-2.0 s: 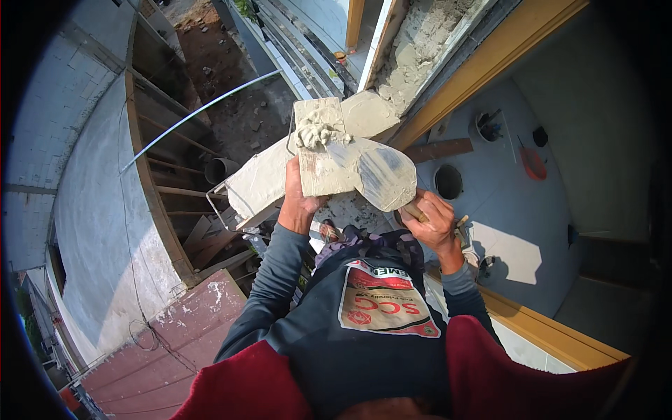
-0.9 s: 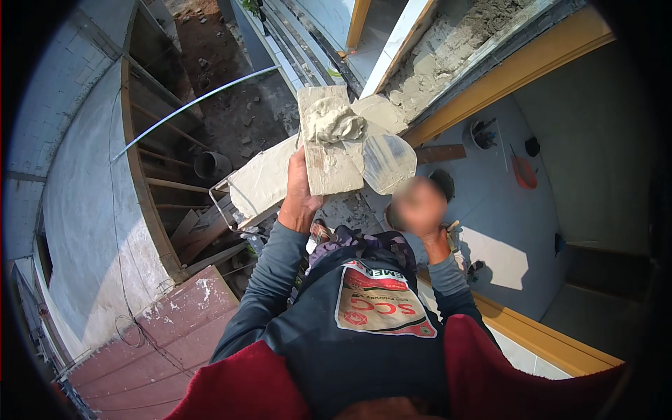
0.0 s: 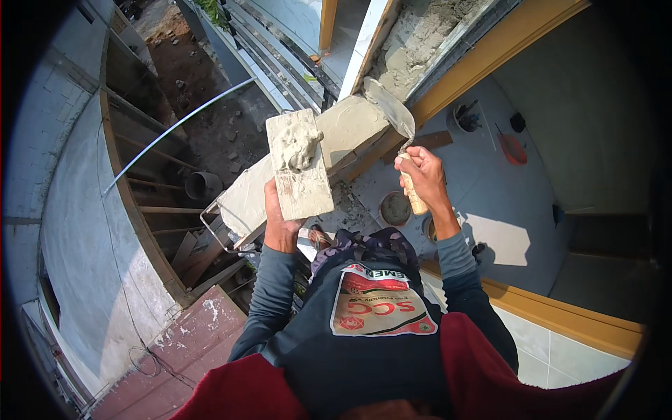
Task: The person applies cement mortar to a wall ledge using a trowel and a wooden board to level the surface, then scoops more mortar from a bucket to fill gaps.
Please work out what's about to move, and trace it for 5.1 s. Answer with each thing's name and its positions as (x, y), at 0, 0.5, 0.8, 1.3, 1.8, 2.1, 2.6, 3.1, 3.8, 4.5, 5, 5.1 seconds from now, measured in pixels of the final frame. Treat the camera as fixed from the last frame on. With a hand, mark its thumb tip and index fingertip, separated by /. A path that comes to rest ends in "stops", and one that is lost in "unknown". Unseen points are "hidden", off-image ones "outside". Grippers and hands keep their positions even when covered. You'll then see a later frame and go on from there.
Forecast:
metal trowel with wooden handle: (401, 124) (392, 151) (396, 156) (383, 145) (414, 130) (382, 163) (372, 146) (398, 131) (428, 112) (422, 102) (435, 108) (448, 123)
rectangular wooden mortar board: (299, 165) (308, 153) (317, 134) (318, 147) (307, 149) (271, 164) (269, 174) (273, 175) (276, 180) (284, 179) (292, 171) (301, 165)
left hand: (278, 174)/(298, 156) (288, 159)/(307, 142) (297, 138)/(317, 125) (301, 149)/(319, 135) (288, 154)/(307, 138) (252, 171)/(269, 153) (247, 186)/(262, 167) (248, 188)/(264, 168) (252, 191)/(269, 173) (264, 185)/(281, 168) (269, 176)/(290, 159) (279, 170)/(299, 152)
right hand: (398, 159)/(402, 153) (400, 203)/(406, 188) (405, 203)/(413, 187) (380, 189)/(389, 175) (412, 170)/(414, 165) (390, 207)/(395, 194) (401, 155)/(391, 166) (392, 170)/(401, 158) (419, 161)/(423, 148) (408, 150)/(417, 138) (424, 157)/(426, 143) (433, 175)/(435, 159)

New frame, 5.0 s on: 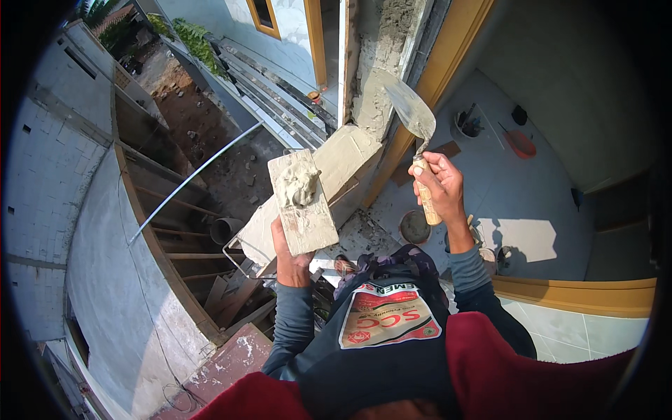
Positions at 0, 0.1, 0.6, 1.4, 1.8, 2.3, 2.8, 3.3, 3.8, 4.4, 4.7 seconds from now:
metal trowel with wooden handle: (419, 121) (434, 131) (405, 182) (410, 112) (427, 125) (439, 104) (393, 122) (408, 98) (403, 122) (392, 111) (410, 100)
rectangular wooden mortar board: (302, 203) (309, 196) (335, 160) (347, 169) (328, 192) (313, 202) (315, 200) (310, 209) (317, 210) (322, 210) (326, 208)
left hand: (283, 210)/(298, 192) (290, 203)/(306, 185) (315, 163)/(329, 153) (330, 164)/(340, 151) (309, 193)/(322, 178) (294, 208)/(311, 193) (294, 206)/(309, 191) (289, 218)/(305, 202) (296, 215)/(312, 200) (302, 214)/(318, 200) (304, 211)/(319, 195)
right hand: (418, 169)/(419, 156) (429, 183)/(430, 169) (432, 218)/(435, 201) (413, 163)/(415, 149) (418, 180)/(423, 164) (419, 162)/(425, 146) (389, 163)/(391, 153) (408, 151)/(407, 138) (398, 170)/(403, 160) (385, 161)/(386, 147) (398, 149)/(404, 136)

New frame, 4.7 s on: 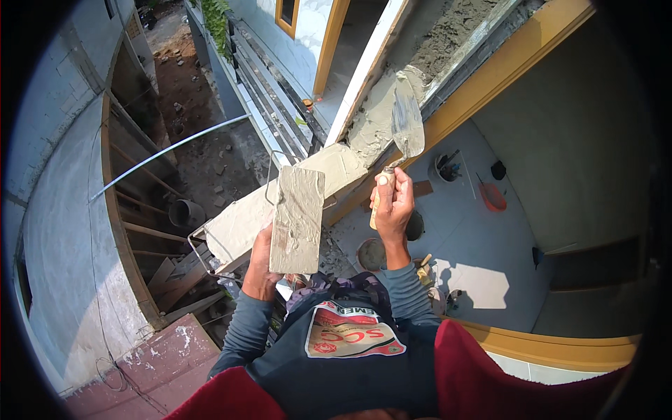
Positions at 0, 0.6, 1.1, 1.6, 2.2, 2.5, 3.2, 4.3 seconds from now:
metal trowel with wooden handle: (407, 135) (386, 169) (401, 151) (426, 142) (379, 167) (417, 136) (378, 234) (379, 182)
rectangular wooden mortar board: (297, 219) (300, 224) (298, 224) (298, 223) (302, 226) (300, 224) (294, 181) (293, 203)
left hand: (275, 217)/(293, 205) (284, 221)/(293, 203) (282, 221)/(291, 202) (282, 221)/(291, 201) (284, 223)/(295, 205) (281, 223)/(294, 207) (275, 185)/(297, 172) (284, 210)/(293, 202)
right hand: (383, 180)/(390, 168) (380, 205)/(385, 198) (398, 191)/(400, 184) (404, 197)/(415, 183) (373, 203)/(383, 192) (402, 184)/(410, 178) (430, 247)/(409, 255) (378, 224)/(386, 214)

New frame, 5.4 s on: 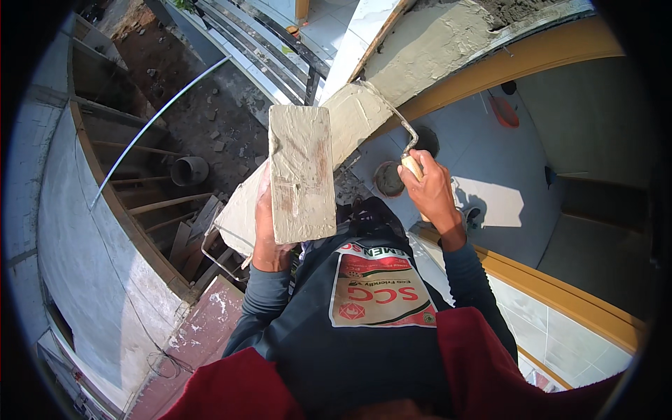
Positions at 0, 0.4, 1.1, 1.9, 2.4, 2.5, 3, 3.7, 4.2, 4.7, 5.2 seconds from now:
metal trowel with wooden handle: (401, 122) (484, 109) (389, 193) (360, 147) (379, 138) (389, 150) (402, 163) (414, 110) (402, 120) (403, 114) (437, 100)
rectangular wooden mortar board: (302, 173) (304, 174) (277, 156) (258, 173) (258, 177) (276, 168) (327, 153) (326, 172) (325, 175) (324, 176) (320, 177)
left hand: (268, 179)/(287, 159) (282, 177)/(293, 154) (271, 169)/(278, 146) (278, 208)/(244, 179) (263, 195)/(252, 172) (267, 182)/(266, 163) (304, 154)/(322, 140) (307, 166)/(315, 146) (306, 172)/(313, 150) (305, 173)/(313, 149) (298, 177)/(305, 152)
right hand: (403, 168)/(412, 154) (455, 173)/(469, 154) (450, 211)/(427, 217) (398, 162)/(381, 171) (415, 192)/(405, 184) (414, 212)/(413, 191) (429, 203)/(434, 186) (416, 158)/(424, 144) (411, 164)/(417, 150) (409, 155)/(416, 142) (434, 157)/(441, 144)

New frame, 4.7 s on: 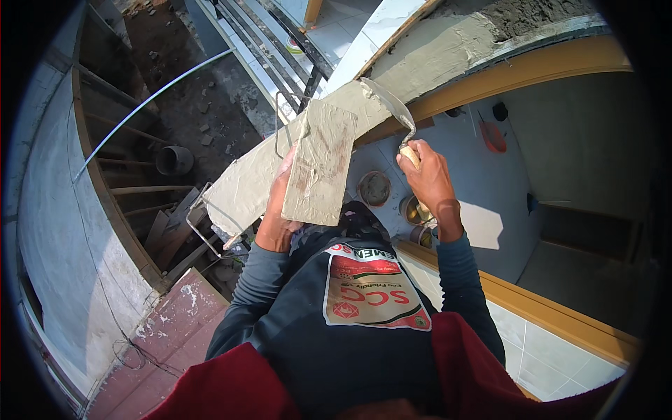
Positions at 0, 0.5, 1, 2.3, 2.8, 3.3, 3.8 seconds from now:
metal trowel with wooden handle: (401, 117) (436, 104) (399, 120) (461, 98) (371, 175) (369, 124) (401, 170)
rectangular wooden mortar board: (319, 164) (314, 165) (311, 164) (315, 162) (306, 141) (323, 138) (317, 120)
left hand: (301, 158)/(311, 137) (294, 161)/(303, 140) (292, 160)/(301, 139) (294, 160)/(305, 140) (280, 140)/(303, 127) (314, 124)/(334, 117) (295, 119)/(316, 106)
right hand: (403, 156)/(410, 145) (428, 156)/(435, 146) (399, 165)/(405, 158) (451, 153)/(456, 141) (434, 197)/(411, 205) (384, 179)/(395, 161) (432, 212)/(437, 195)

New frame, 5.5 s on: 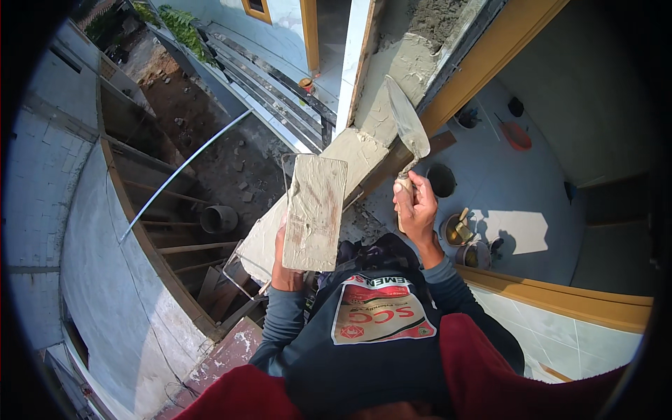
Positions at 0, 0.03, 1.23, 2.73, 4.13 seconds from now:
metal trowel with wooden handle: (414, 135) (416, 133) (401, 160) (389, 169) (364, 192)
rectangular wooden mortar board: (314, 212) (313, 212) (309, 217) (291, 225) (274, 228)
left hand: (299, 212)/(306, 194) (297, 213)/(305, 194) (295, 225)/(300, 204) (276, 235)/(279, 215) (264, 244)/(265, 225)
right hand: (398, 188)/(405, 174) (398, 187)/(405, 173) (409, 202)/(418, 191) (423, 180)/(411, 189) (402, 199)/(392, 209)

